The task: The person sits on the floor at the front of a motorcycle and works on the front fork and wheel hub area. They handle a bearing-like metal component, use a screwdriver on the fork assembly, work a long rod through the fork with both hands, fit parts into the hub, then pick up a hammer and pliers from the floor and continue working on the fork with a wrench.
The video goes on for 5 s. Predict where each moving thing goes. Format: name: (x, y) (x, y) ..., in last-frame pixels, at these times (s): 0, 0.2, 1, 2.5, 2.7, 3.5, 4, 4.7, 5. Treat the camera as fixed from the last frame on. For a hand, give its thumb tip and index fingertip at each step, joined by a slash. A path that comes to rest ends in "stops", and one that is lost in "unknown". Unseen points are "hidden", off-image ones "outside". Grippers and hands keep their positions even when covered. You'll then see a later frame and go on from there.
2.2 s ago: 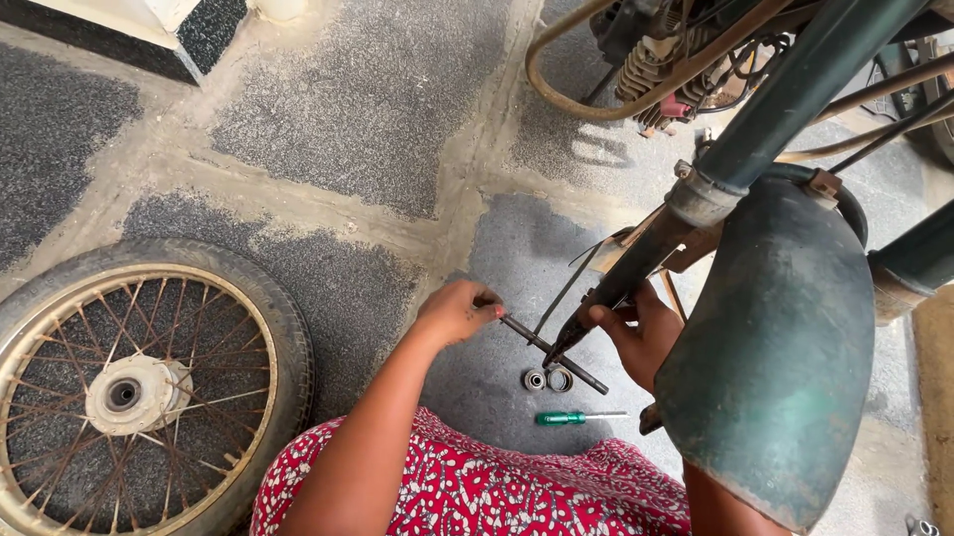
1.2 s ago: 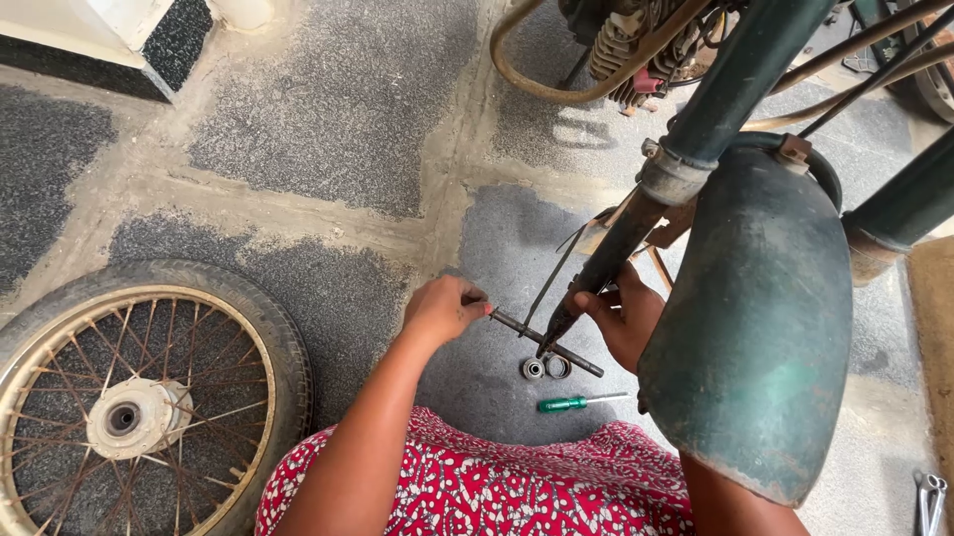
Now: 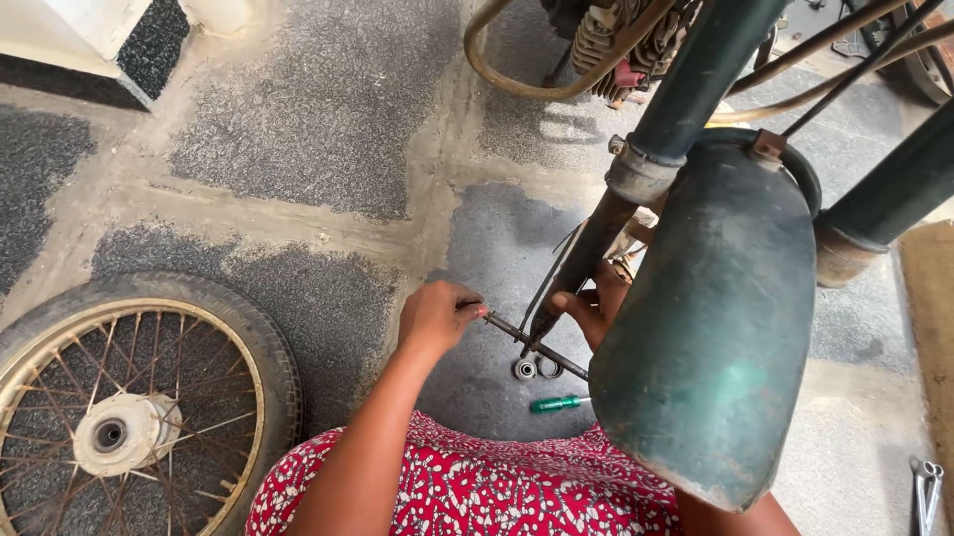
long steel axle bolt: (531, 341) (531, 341) (520, 337) (526, 333) (528, 336) (539, 344) (542, 344) (539, 342) (515, 325)
left hand: (485, 310)/(481, 304) (481, 308)/(477, 302) (473, 305)/(467, 301) (476, 301)/(475, 297) (484, 305)/(475, 296) (538, 355)/(495, 311) (510, 307)/(497, 331) (505, 313)/(503, 315) (475, 296)/(475, 291)
right hand: (557, 297)/(572, 267) (558, 298)/(572, 266) (562, 300)/(580, 273) (553, 290)/(576, 265) (551, 292)/(578, 264) (562, 295)/(591, 268) (556, 293)/(586, 269) (570, 292)/(597, 267) (590, 312)/(612, 290)

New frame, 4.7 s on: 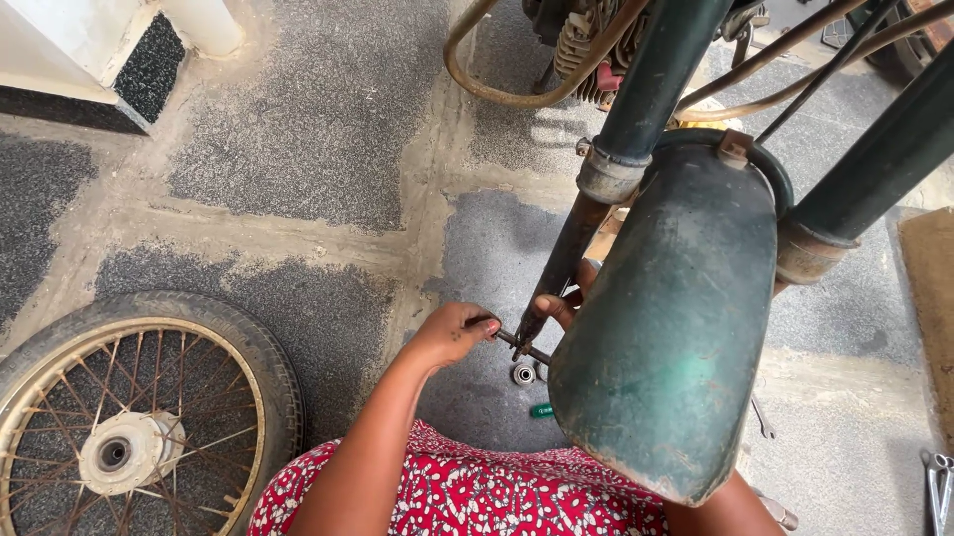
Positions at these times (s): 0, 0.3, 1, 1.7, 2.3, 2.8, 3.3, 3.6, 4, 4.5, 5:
long steel axle bolt: (532, 351) (508, 335) (504, 335) (508, 341) (513, 342) (516, 342) (514, 343) (528, 351) (529, 354) (523, 346) (524, 349)
left hand: (497, 324)/(496, 326) (467, 308)/(468, 304) (460, 296)/(448, 308) (459, 292)/(444, 318) (464, 300)/(456, 309) (465, 295)/(451, 318) (463, 293)/(445, 321) (468, 300)/(462, 323) stops
right hand: (560, 301)/(586, 275) (583, 320)/(604, 296) (554, 303)/(578, 273) (542, 305)/(562, 275) (545, 303)/(568, 264) (548, 304)/(574, 279) (544, 306)/(564, 280) (550, 306)/(565, 273) (548, 307)/(565, 265) (550, 308)/(567, 278) (538, 304)/(559, 277)

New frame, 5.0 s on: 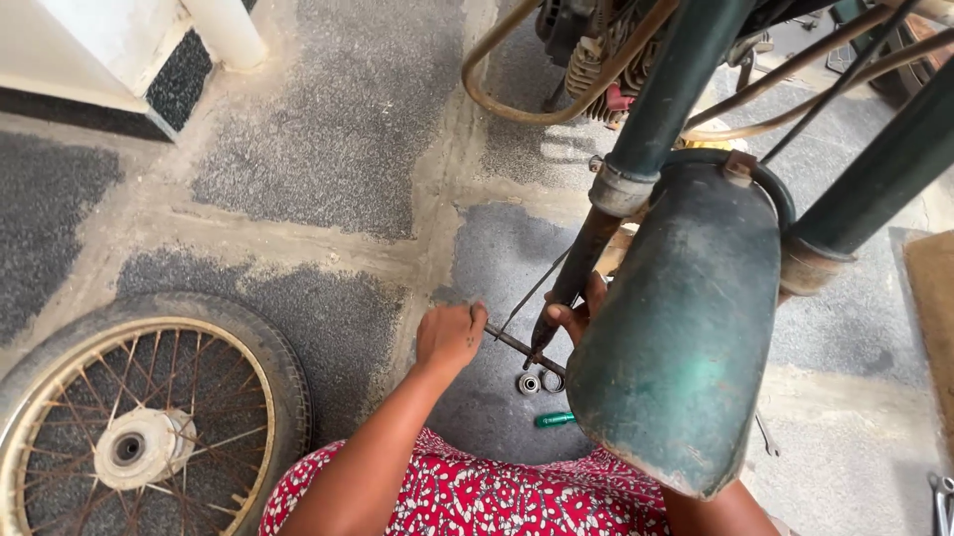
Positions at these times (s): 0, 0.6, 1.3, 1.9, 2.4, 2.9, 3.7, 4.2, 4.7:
long steel axle bolt: (531, 353) (536, 353) (528, 345) (570, 369) (587, 381) (609, 397) (574, 371) (572, 373) (555, 358)
left hand: (480, 303)/(470, 332) (506, 313)/(482, 305) (536, 366)/(487, 286) (549, 378)/(506, 294) (557, 435)/(534, 360) (535, 387)/(507, 327) (516, 317)/(519, 328) (514, 323)/(514, 328) (498, 304)/(497, 317)
right hand: (546, 306)/(567, 281) (553, 310)/(566, 282) (569, 319)/(572, 290) (605, 360)/(585, 335) (578, 432)/(550, 368) (682, 395)/(674, 360) (709, 388)/(760, 328) (694, 371)/(744, 343) (697, 370)/(749, 354)

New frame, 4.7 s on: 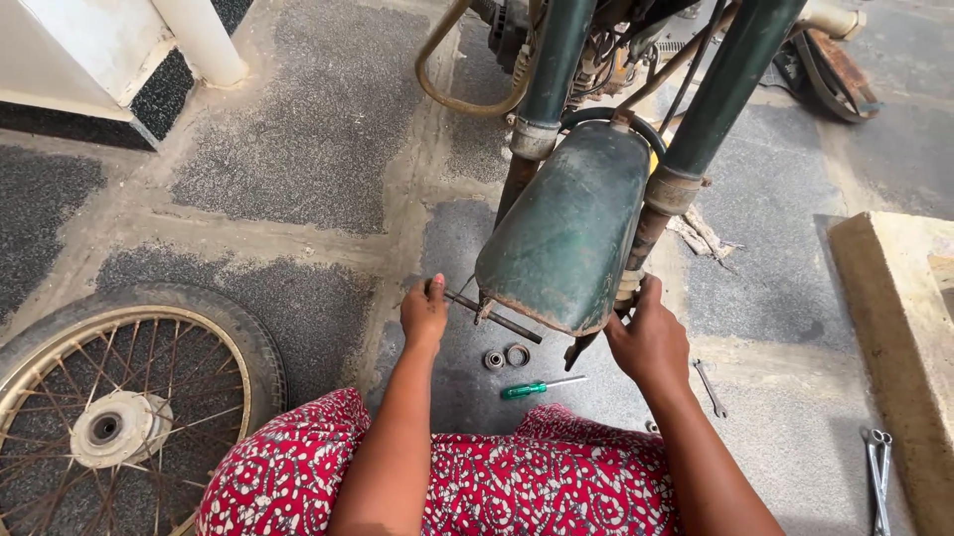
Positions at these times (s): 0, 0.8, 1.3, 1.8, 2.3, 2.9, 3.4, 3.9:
long steel axle bolt: (486, 313) (469, 300) stops
round metal bearing and ring: (507, 357) (507, 357) hidden hidden hidden hidden (525, 356) (539, 344)
left hand: (440, 275)/(442, 290) (368, 264)/(369, 259) (342, 295)/(329, 278) (364, 288)/(358, 271) (385, 293)/(379, 282) (397, 299)/(390, 285) (422, 321)/(415, 306) (412, 339)/(404, 324)
right hand: (598, 308)/(640, 292) (599, 350)/(602, 346) (513, 357)/(521, 350) (516, 363)/(524, 358) (521, 372)/(530, 369) (513, 370)/(524, 368) (526, 370)/(535, 356) (539, 357)/(544, 346)

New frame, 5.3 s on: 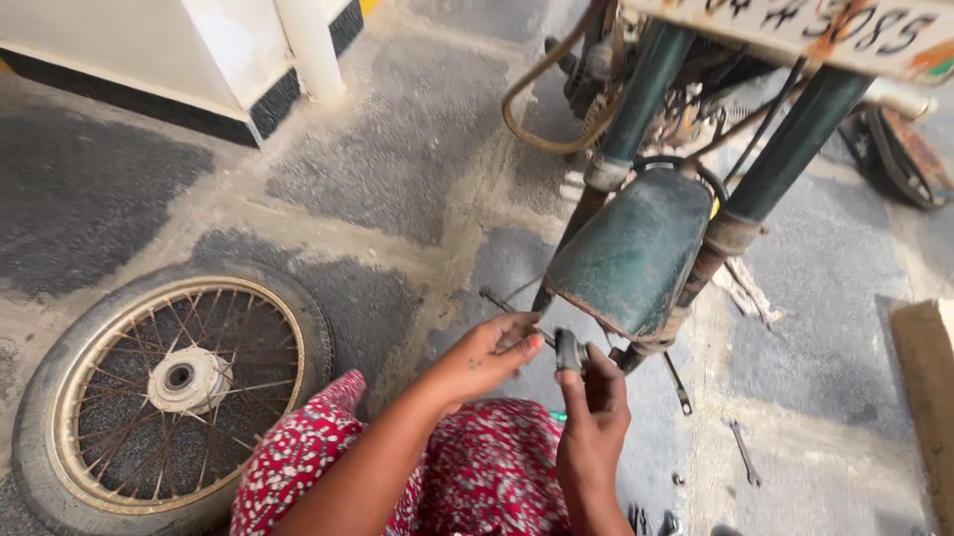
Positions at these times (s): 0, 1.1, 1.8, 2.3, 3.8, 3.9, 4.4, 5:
round metal bearing and ring: (568, 351) (558, 329) (554, 323) (552, 324) (552, 324) (549, 325) (564, 347) (578, 378)
left hand: (540, 344)/(540, 326) (551, 335)/(542, 295) (552, 347)/(545, 305) (553, 351)/(544, 305) (551, 348)/(548, 306) (555, 348)/(551, 311) (576, 368)/(560, 332) (564, 359)/(552, 341)
right hand: (575, 374)/(589, 351) (582, 343)/(577, 330) (582, 333)/(580, 317) (574, 339)/(574, 326) (562, 341)/(569, 330) (562, 340)/(571, 326) (575, 365)/(580, 343) (572, 391)/(591, 368)

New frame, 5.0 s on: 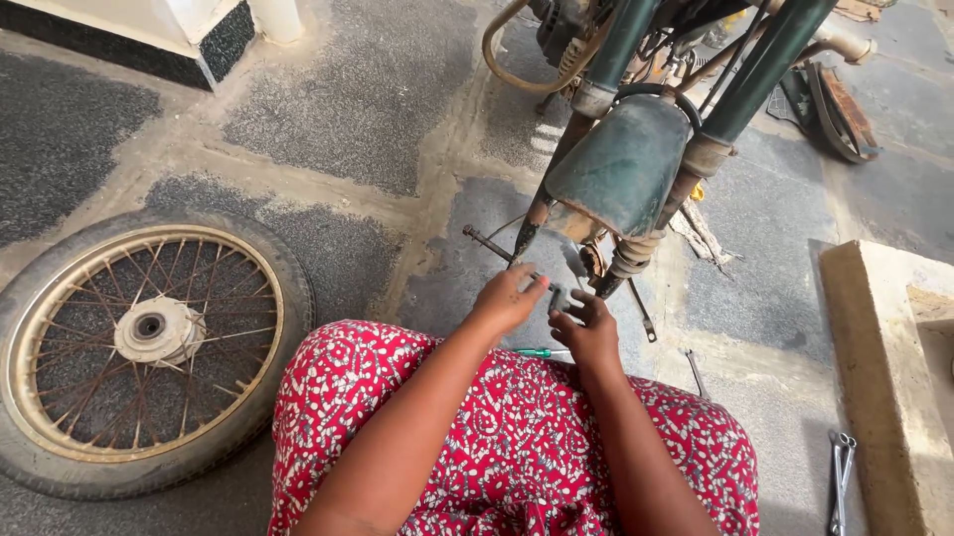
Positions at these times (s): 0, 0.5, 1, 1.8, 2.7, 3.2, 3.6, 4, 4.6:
round metal bearing and ring: (558, 301) (562, 306) (567, 292) (543, 275) (534, 276) (532, 267) (532, 272) (530, 276) (525, 275)
left hand: (549, 280)/(534, 267) (534, 262)/(523, 247) (516, 253)/(509, 240) (513, 251)/(505, 239) (521, 253)/(513, 240) (518, 254)/(508, 242) (523, 265)/(511, 250) (519, 268)/(506, 270) (521, 272)/(496, 273)
right hand: (554, 312)/(569, 292) (556, 314)/(568, 307) (562, 293)/(568, 299) (539, 280)/(551, 281) (543, 286)/(547, 279) (541, 278)/(544, 277) (535, 276)/(539, 278) stops

